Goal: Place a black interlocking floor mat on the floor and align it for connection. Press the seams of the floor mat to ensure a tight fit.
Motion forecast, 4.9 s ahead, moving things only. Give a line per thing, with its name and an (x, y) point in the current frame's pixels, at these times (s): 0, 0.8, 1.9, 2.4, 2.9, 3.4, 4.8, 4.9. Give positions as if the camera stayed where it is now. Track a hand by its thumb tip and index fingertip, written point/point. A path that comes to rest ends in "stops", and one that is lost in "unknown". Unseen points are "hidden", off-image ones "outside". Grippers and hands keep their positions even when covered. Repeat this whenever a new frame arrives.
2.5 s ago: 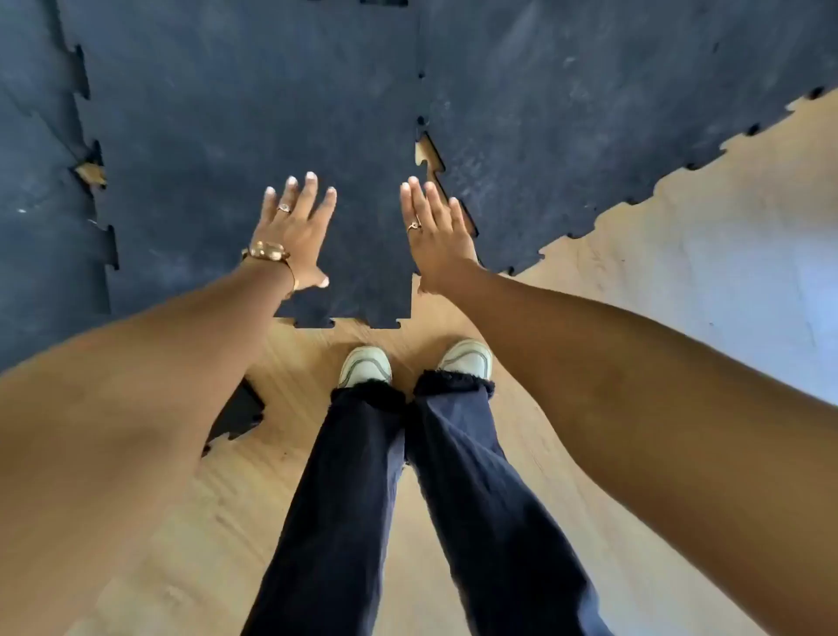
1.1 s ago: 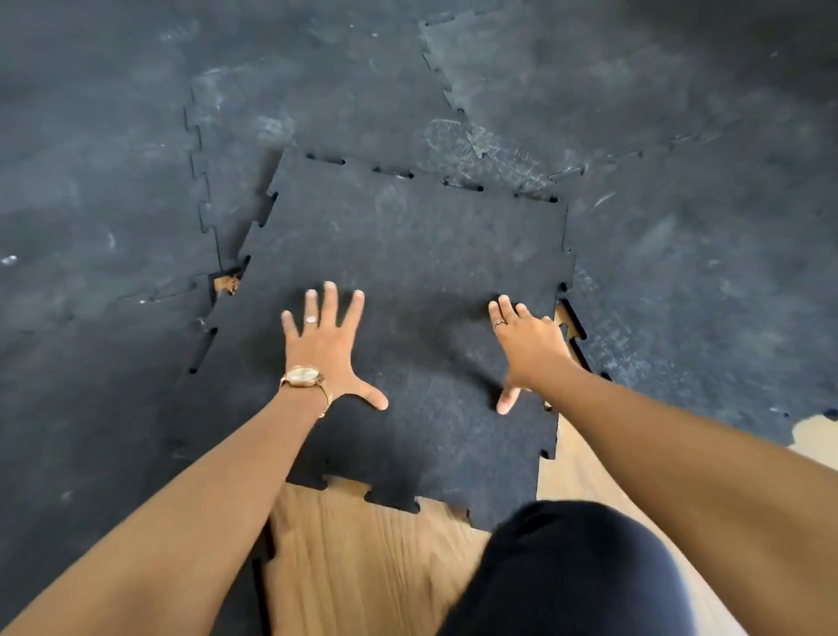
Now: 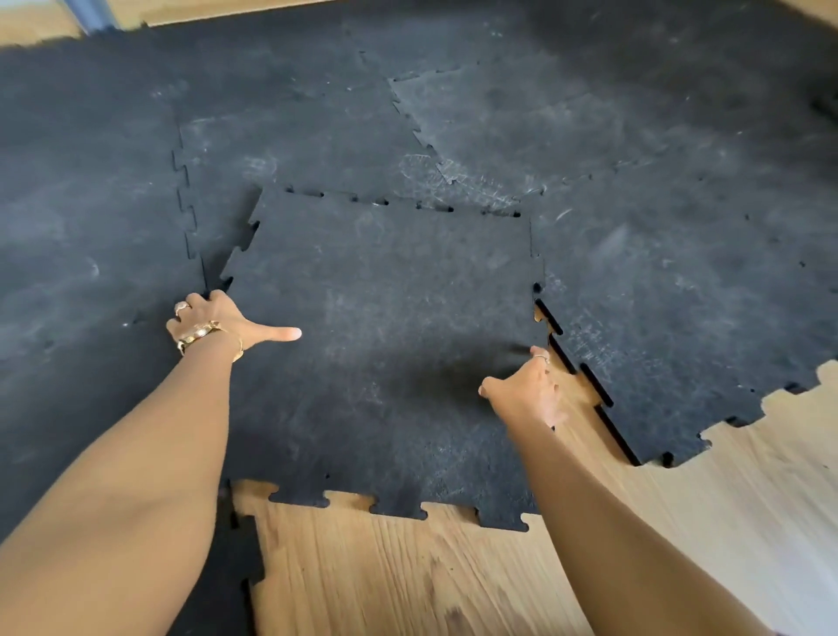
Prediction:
black interlocking floor mat tile: (380, 334) (398, 385) (395, 388) (393, 391) (400, 394) (387, 372) (401, 362) (397, 360)
left hand: (303, 333)/(218, 315) (322, 440)/(236, 453) (318, 449)/(243, 474) (316, 450)/(240, 467) (439, 356)/(407, 268) (455, 328)/(430, 234) (470, 300)/(513, 237) (474, 295)/(524, 258)
right hand: (489, 388)/(537, 355) (512, 335)/(536, 323) (526, 349)/(556, 335) (524, 352)/(561, 341) (486, 353)/(546, 302) (484, 354)/(543, 299) (488, 346)/(553, 308) (490, 344)/(554, 307)

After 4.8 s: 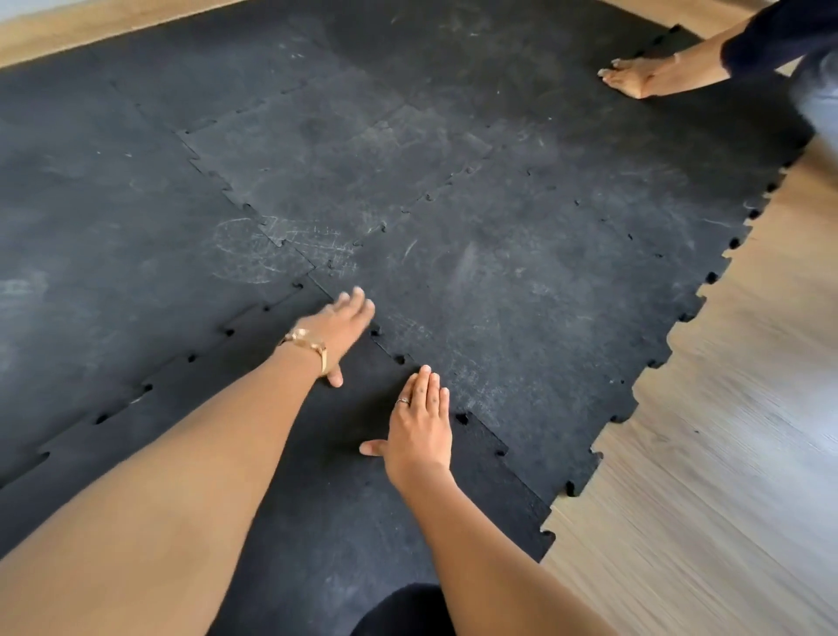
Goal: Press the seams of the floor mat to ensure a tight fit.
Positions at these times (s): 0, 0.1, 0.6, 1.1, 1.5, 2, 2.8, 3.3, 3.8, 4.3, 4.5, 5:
black interlocking floor mat tile: (268, 492) (262, 492) (255, 490) (248, 496) (244, 496) (240, 499) (236, 492) (248, 494) stops
left hand: (331, 385)/(358, 298) (334, 377)/(376, 318) (352, 419)/(366, 318) (366, 417)/(427, 368) (389, 469)/(417, 379) (415, 523)/(418, 384) (443, 516)/(470, 404) (399, 481)/(345, 425) (395, 477)/(345, 425) (395, 479)/(345, 426) (397, 476)/(345, 425) (372, 437)/(329, 416)
right hand: (362, 437)/(419, 368) (362, 435)/(419, 367) (360, 437)/(419, 366) (395, 509)/(487, 434) (394, 523)/(486, 442) (403, 528)/(496, 447) (409, 607)/(525, 489) (495, 433)/(508, 427) (437, 369)/(459, 326) (427, 393)/(433, 347) (460, 314)/(486, 273) (377, 344)/(390, 301)

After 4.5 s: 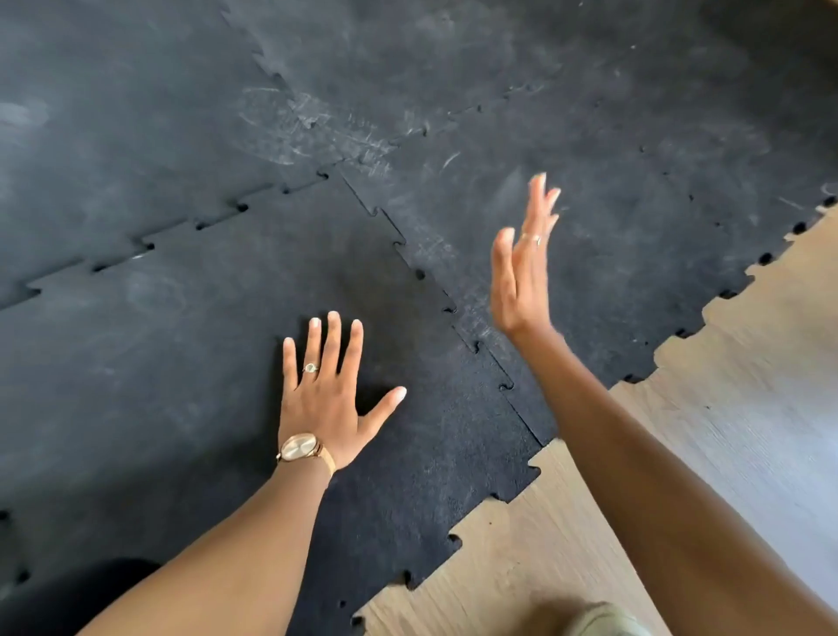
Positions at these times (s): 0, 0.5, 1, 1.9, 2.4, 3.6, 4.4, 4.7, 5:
left hand: (399, 385)/(354, 327) (381, 341)/(338, 315) (342, 311)/(277, 282) (311, 295)/(262, 272) (198, 278)/(124, 264) (176, 314)/(114, 288) (150, 321)/(58, 302) stops
right hand: (507, 222)/(541, 187) (400, 251)/(422, 209) (391, 216)/(417, 176) (349, 173)/(368, 218) (264, 74)/(295, 131) (171, 153)/(203, 191) (65, 186)/(118, 218) (58, 102)/(114, 158) (115, 176)/(161, 209)

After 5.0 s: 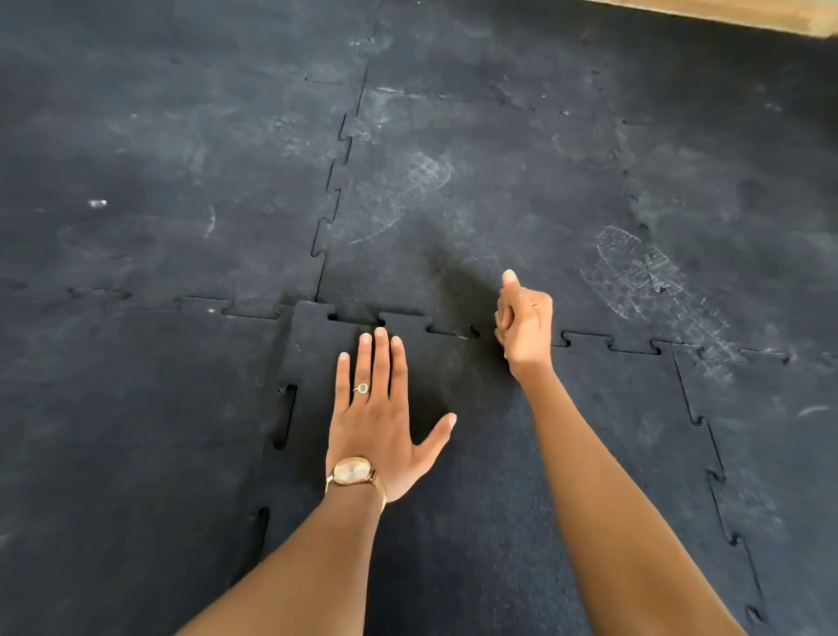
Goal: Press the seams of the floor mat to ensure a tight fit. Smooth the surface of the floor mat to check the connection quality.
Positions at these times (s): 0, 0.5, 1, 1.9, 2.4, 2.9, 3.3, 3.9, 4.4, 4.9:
left hand: (449, 410)/(392, 342) (425, 385)/(392, 334) (351, 432)/(322, 372) (353, 434)/(325, 376) (351, 434)/(322, 376) (357, 269)/(329, 224) (365, 248)/(332, 201) (396, 200)/(366, 143) (442, 238)/(423, 184) (366, 303)/(338, 251)
right hand: (504, 272)/(521, 320) (477, 327)/(481, 388) (485, 312)/(486, 372) (340, 254)/(364, 301) (425, 359)/(473, 333) (427, 356)/(476, 326) (424, 357)/(472, 324) (425, 355)/(476, 323) (388, 363)/(486, 330) (421, 356)/(480, 331)

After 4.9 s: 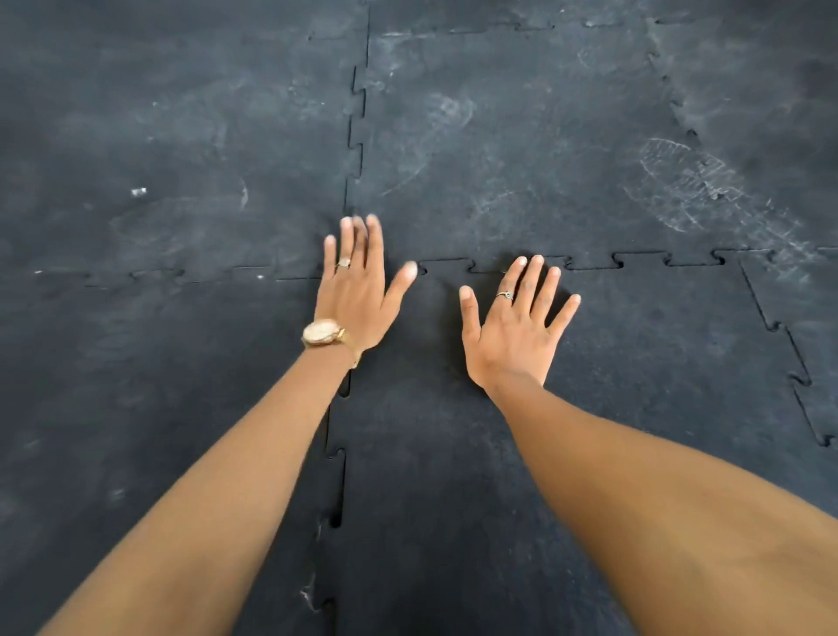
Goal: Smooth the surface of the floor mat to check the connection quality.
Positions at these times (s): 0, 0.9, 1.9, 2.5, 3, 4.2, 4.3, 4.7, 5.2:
left hand: (408, 245)/(373, 198) (397, 327)/(379, 276) (378, 433)/(306, 370) (401, 473)/(389, 409) (415, 478)/(403, 415) outside outside/(238, 632) (342, 518)/(283, 468) (413, 377)/(361, 316)
right hand: (469, 293)/(527, 262) (439, 384)/(481, 340) (445, 383)/(478, 338) (466, 469)/(494, 415) (471, 497)/(501, 438) stops

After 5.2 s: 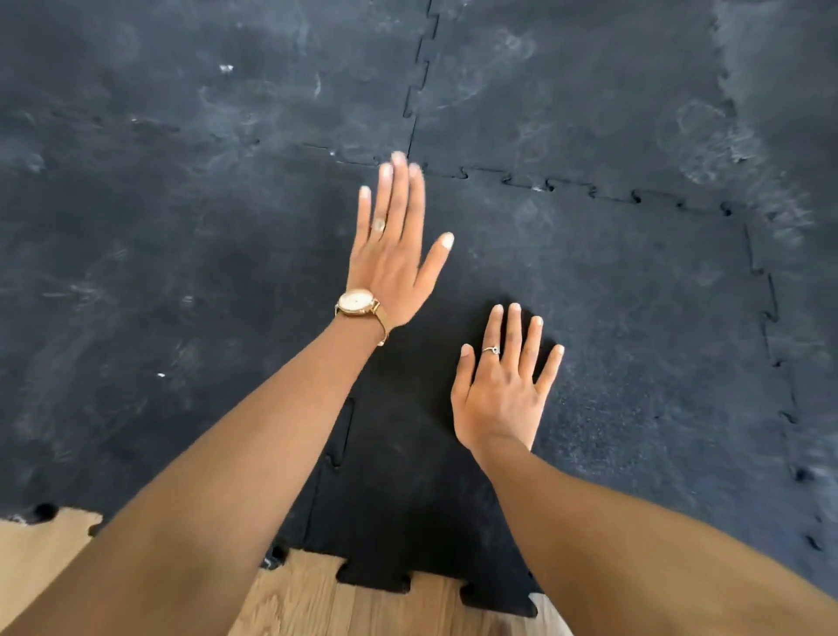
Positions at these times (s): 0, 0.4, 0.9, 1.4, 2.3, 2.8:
left hand: (446, 241)/(411, 185) (442, 191)/(413, 146) (512, 211)/(497, 167) (481, 215)/(475, 179) (410, 373)/(376, 326) (415, 374)/(378, 327)
right hand: (475, 347)/(505, 311) (474, 349)/(505, 314) (473, 348)/(504, 313) (474, 348)/(504, 310) (470, 351)/(502, 315) (468, 371)/(497, 327)

